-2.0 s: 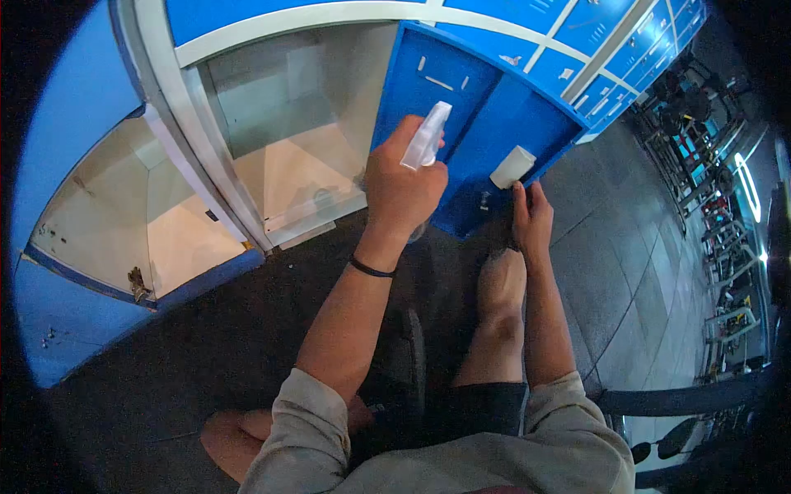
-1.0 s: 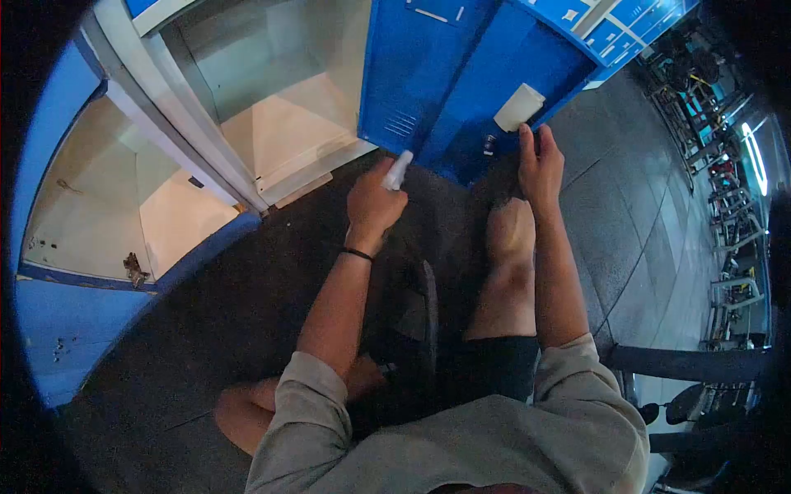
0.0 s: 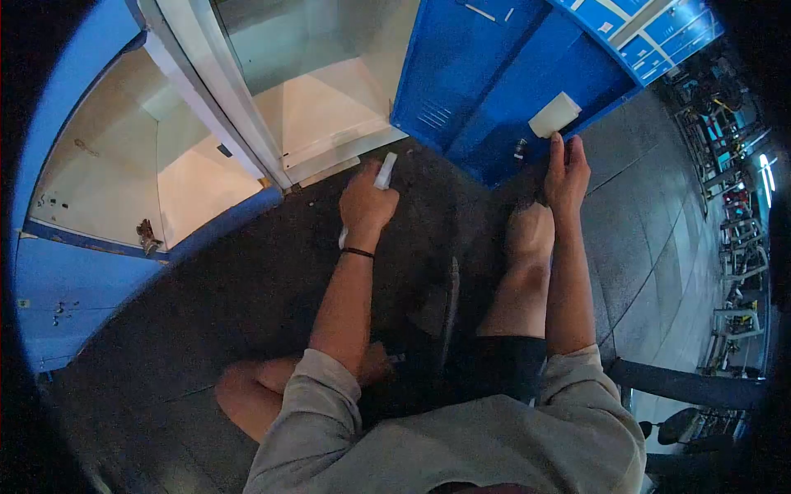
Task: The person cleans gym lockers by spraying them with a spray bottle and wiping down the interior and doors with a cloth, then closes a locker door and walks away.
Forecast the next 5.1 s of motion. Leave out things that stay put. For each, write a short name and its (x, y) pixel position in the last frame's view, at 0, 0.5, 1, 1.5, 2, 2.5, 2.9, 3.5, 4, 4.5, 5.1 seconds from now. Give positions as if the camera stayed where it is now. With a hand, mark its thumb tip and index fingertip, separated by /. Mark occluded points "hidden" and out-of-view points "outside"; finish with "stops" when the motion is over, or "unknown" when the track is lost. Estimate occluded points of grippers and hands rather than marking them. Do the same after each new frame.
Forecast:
clear spray bottle with white trigger: (373, 191) (425, 222) (353, 231) (366, 239) stops
gray cleaning cloth: (520, 190) (520, 190) (493, 270) (688, 177) (525, 95) (611, 107) (570, 61) (573, 57) (567, 62) (571, 43) (494, 44)
blue locker door number 10: (504, 77) (511, 94) (520, 85) (520, 85) (520, 85) (523, 65) (515, 64) (512, 60) (506, 66) (499, 64) (523, 57)
left hand: (389, 191)/(378, 167) (442, 222)/(446, 197) (371, 221)/(359, 199) (387, 253)/(347, 221) (349, 205)/(268, 162) outside outside outside outside outside outside
right hand: (558, 135)/(561, 141) (555, 139)/(559, 142) (513, 240)/(520, 242) (645, 169)/(683, 176) (514, 124)/(509, 93) (625, 111)/(644, 110) (536, 60)/(580, 50) (538, 45)/(591, 47) (531, 60)/(573, 50) (511, 45)/(557, 20) (461, 84)/(457, 49)

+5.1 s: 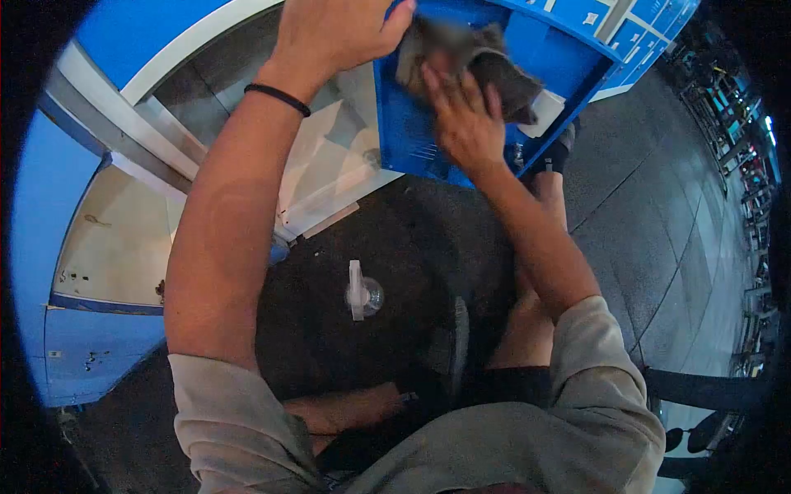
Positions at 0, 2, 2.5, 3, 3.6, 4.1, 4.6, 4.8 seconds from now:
gray cleaning cloth: (467, 68) hidden (431, 173) (468, 178) (472, 178) (471, 185) (512, 193) (732, 150)
blue locker door number 10: (488, 86) hidden (461, 123) (468, 123) (472, 124) (475, 126) (506, 98) (512, 107)

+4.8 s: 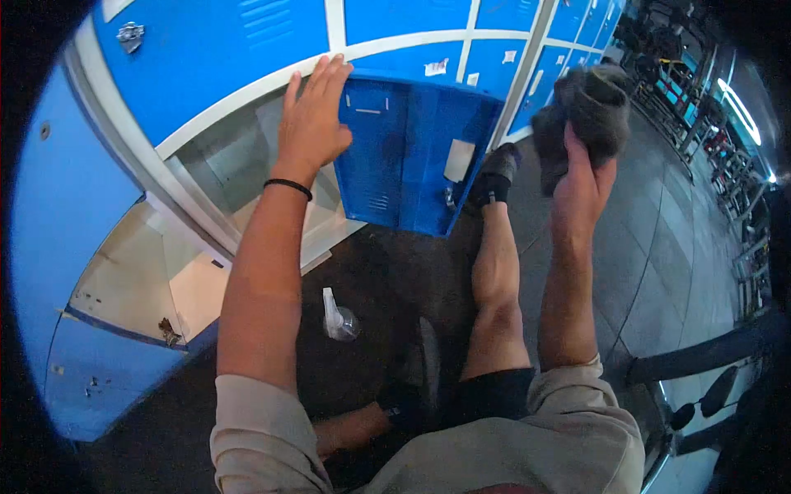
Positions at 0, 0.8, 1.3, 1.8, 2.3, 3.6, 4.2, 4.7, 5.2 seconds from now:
gray cleaning cloth: (586, 117) (347, 108) (318, 67) (401, 229) (337, 274) (341, 306) (359, 223) (340, 198) (323, 244)
blue locker door number 10: (414, 151) (377, 178) (376, 174) (357, 153) (319, 200) (340, 214) (335, 211) (315, 207) (307, 203)
left hand: (334, 120)/(350, 65) (440, 249)/(395, 214) (444, 266)/(393, 211) (392, 289)/(380, 249) (299, 142)/(269, 137) (353, 151)/(344, 108) (340, 154)/(339, 103) (313, 158)/(308, 106) (288, 164)/(297, 101)
right hand: (556, 127)/(560, 104) (359, 133)/(375, 116) (331, 92)/(334, 96) (386, 264)/(383, 212) (357, 291)/(345, 264) (336, 332)/(333, 317) (352, 223)/(335, 232) (348, 236)/(335, 230) (329, 268)/(329, 243)

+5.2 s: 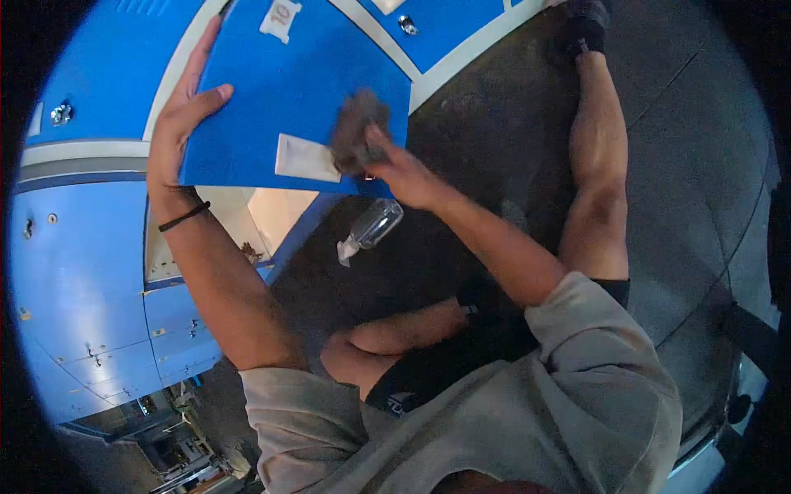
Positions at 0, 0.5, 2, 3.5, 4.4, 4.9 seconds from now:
clear spray bottle with white trigger: (372, 228) (372, 228) (372, 228) (365, 233) (352, 196) (342, 191)
gray cleaning cloth: (360, 132) (320, 126) (408, 87) hidden (486, 95) (448, 91)
blue locker door number 10: (297, 105) (290, 93) (322, 92) (420, 5) stops
left hand: (227, 90)/(219, 22) (216, 81)/(219, 40) (220, 67)/(234, 28) (336, 231)/(341, 233) (340, 173)/(328, 172) (333, 169)/(322, 178)
right hand: (369, 159)/(370, 128) (315, 163)/(305, 113) (408, 66)/(411, 82) unknown

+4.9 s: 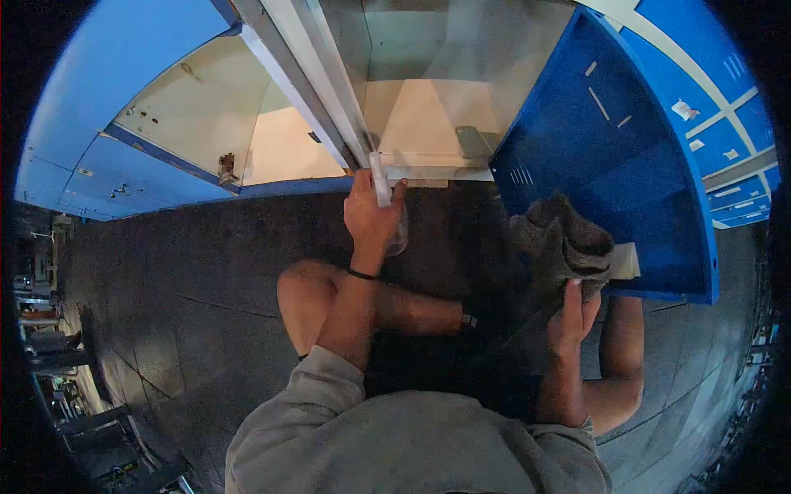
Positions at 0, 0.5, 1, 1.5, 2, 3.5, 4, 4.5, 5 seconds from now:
clear spray bottle with white trigger: (389, 212) (397, 136) (442, 86) (462, 115) (412, 186) (395, 214) stops
gray cleaning cloth: (562, 247) (563, 237) (571, 241) (583, 240) (634, 159) (412, 120) (397, 112) (448, 59) (392, 72)
left hand: (395, 183)/(377, 179) (403, 123)/(381, 110) (443, 66)/(431, 50) (488, 108)/(479, 85) (433, 196)/(423, 167) (387, 240)/(386, 195) (389, 240)/(394, 193) (389, 243)/(397, 194) (377, 230)/(383, 185)
right hand: (561, 288)/(574, 262) (560, 280)/(572, 252) (577, 274)/(576, 254) (590, 265)/(592, 250) (563, 162)/(598, 157) (412, 150)/(409, 124) (396, 140)/(394, 115) (433, 68)/(445, 55) (389, 91)/(391, 78)

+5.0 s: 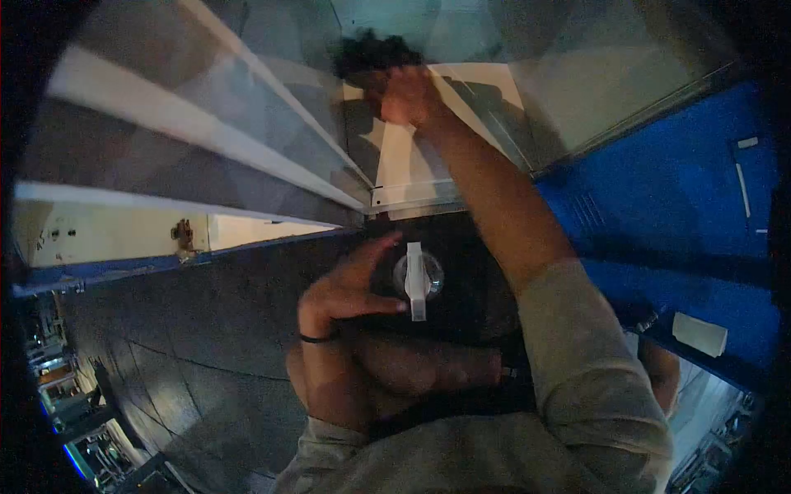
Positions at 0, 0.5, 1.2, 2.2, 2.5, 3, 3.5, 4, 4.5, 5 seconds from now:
gray cleaning cloth: (376, 62) (398, 41) (470, 51) outside (289, 13) (339, 42) outside outside (362, 108) outside
left hand: (397, 303)/(393, 236) (356, 267)/(353, 246) (374, 262)/(372, 237) (390, 235)/(385, 227) (394, 236)/(386, 226) (398, 234)/(386, 226) (395, 234)/(386, 232) (398, 232)/(387, 229) (394, 238)/(389, 229) (398, 236)/(389, 222)
right hand: (375, 90)/(375, 70) (384, 71)/(388, 49) (445, 78)/(459, 63) outside (289, 41)/(279, 53) (318, 51)/(311, 56) outside (262, 50)/(243, 61) (377, 78)/(346, 90) (583, 14)/outside

